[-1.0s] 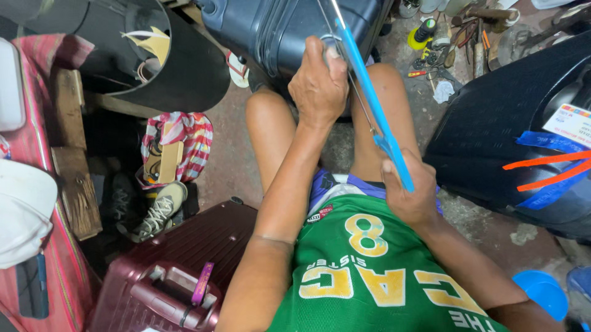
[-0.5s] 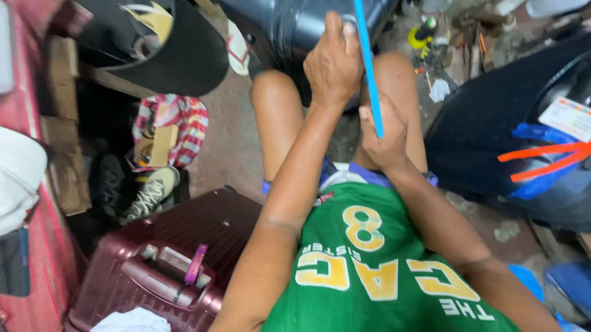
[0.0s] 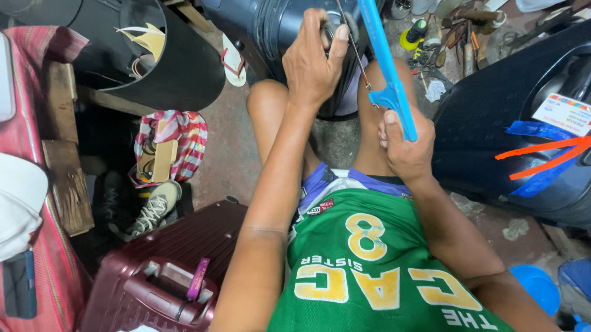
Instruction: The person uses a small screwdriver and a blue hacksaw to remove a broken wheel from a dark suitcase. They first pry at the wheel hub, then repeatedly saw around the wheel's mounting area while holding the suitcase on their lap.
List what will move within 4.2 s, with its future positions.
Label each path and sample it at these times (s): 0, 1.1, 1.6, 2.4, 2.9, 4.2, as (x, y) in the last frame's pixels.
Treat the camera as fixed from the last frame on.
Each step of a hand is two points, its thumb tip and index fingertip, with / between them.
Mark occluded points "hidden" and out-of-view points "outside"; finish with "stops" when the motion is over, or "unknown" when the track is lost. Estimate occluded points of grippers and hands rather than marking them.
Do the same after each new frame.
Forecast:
blue hacksaw: (380, 44) outside outside (368, 32) outside (409, 94)
left hand: (343, 23)/(328, 19) (332, 5)/(324, 8) (336, 4)/(329, 8) outside/(326, 5) outside/(330, 1) outside
right hand: (387, 114)/(382, 118) (369, 73)/(369, 88) (368, 79)/(367, 96) (380, 119)/(379, 128) (379, 89)/(376, 111) (412, 175)/(402, 170)

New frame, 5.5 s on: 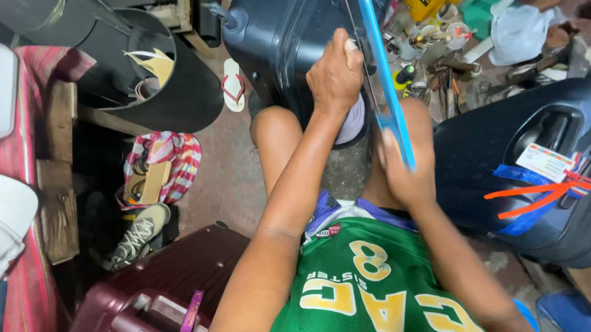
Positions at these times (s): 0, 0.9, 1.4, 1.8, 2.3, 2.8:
blue hacksaw: (381, 63) (406, 50) (412, 62) (408, 62) (406, 71) (412, 73)
left hand: (351, 37)/(344, 30) (365, 46)/(359, 36) (374, 44)/(367, 41) (377, 51)/(372, 44) (373, 45)/(365, 38) (378, 47)/(368, 46)
right hand: (393, 135)/(389, 148) (393, 94)/(390, 108) (396, 101)/(395, 126) (391, 126)/(394, 130) (398, 138)/(396, 153) (400, 132)/(399, 135)

